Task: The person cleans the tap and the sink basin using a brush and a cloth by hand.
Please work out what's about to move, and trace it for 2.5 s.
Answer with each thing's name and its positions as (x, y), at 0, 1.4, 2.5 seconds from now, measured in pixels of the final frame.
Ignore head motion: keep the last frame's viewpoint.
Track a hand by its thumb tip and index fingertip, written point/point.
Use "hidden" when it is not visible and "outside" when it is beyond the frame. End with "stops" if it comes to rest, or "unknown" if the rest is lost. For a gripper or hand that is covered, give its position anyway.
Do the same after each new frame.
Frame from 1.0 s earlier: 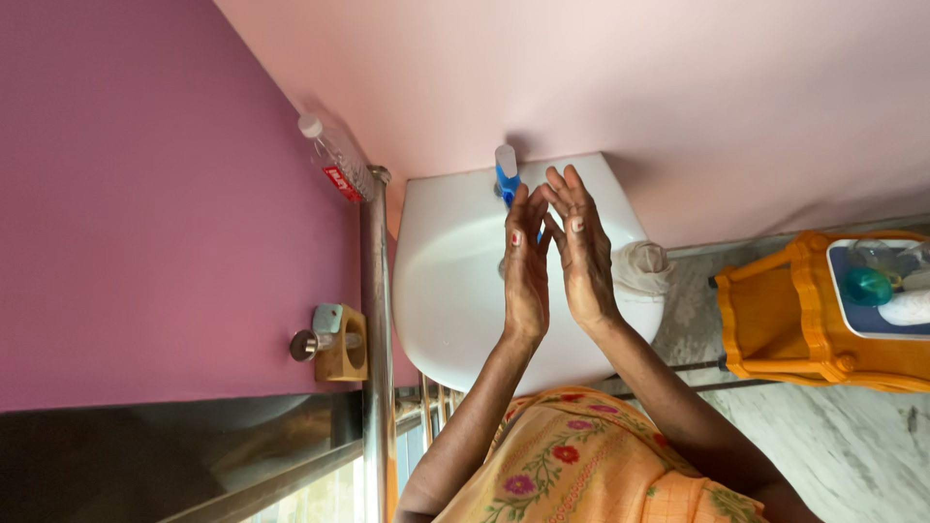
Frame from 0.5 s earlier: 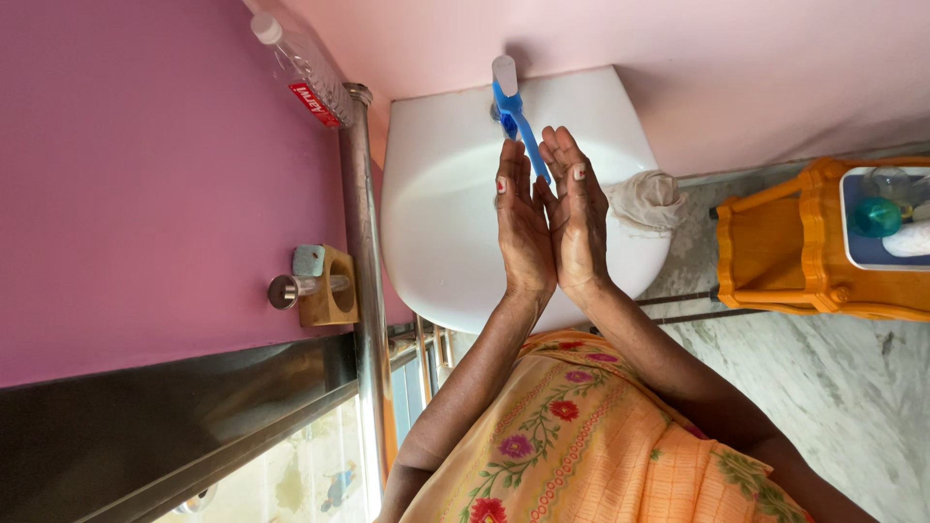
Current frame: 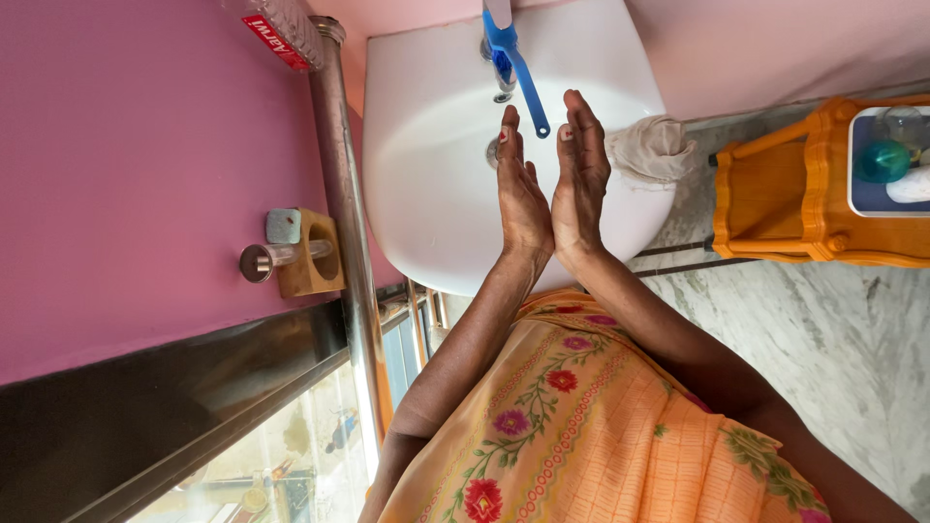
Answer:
right hand: (567, 130)/(571, 96) (541, 132)/(525, 114) (532, 146)/(525, 116)

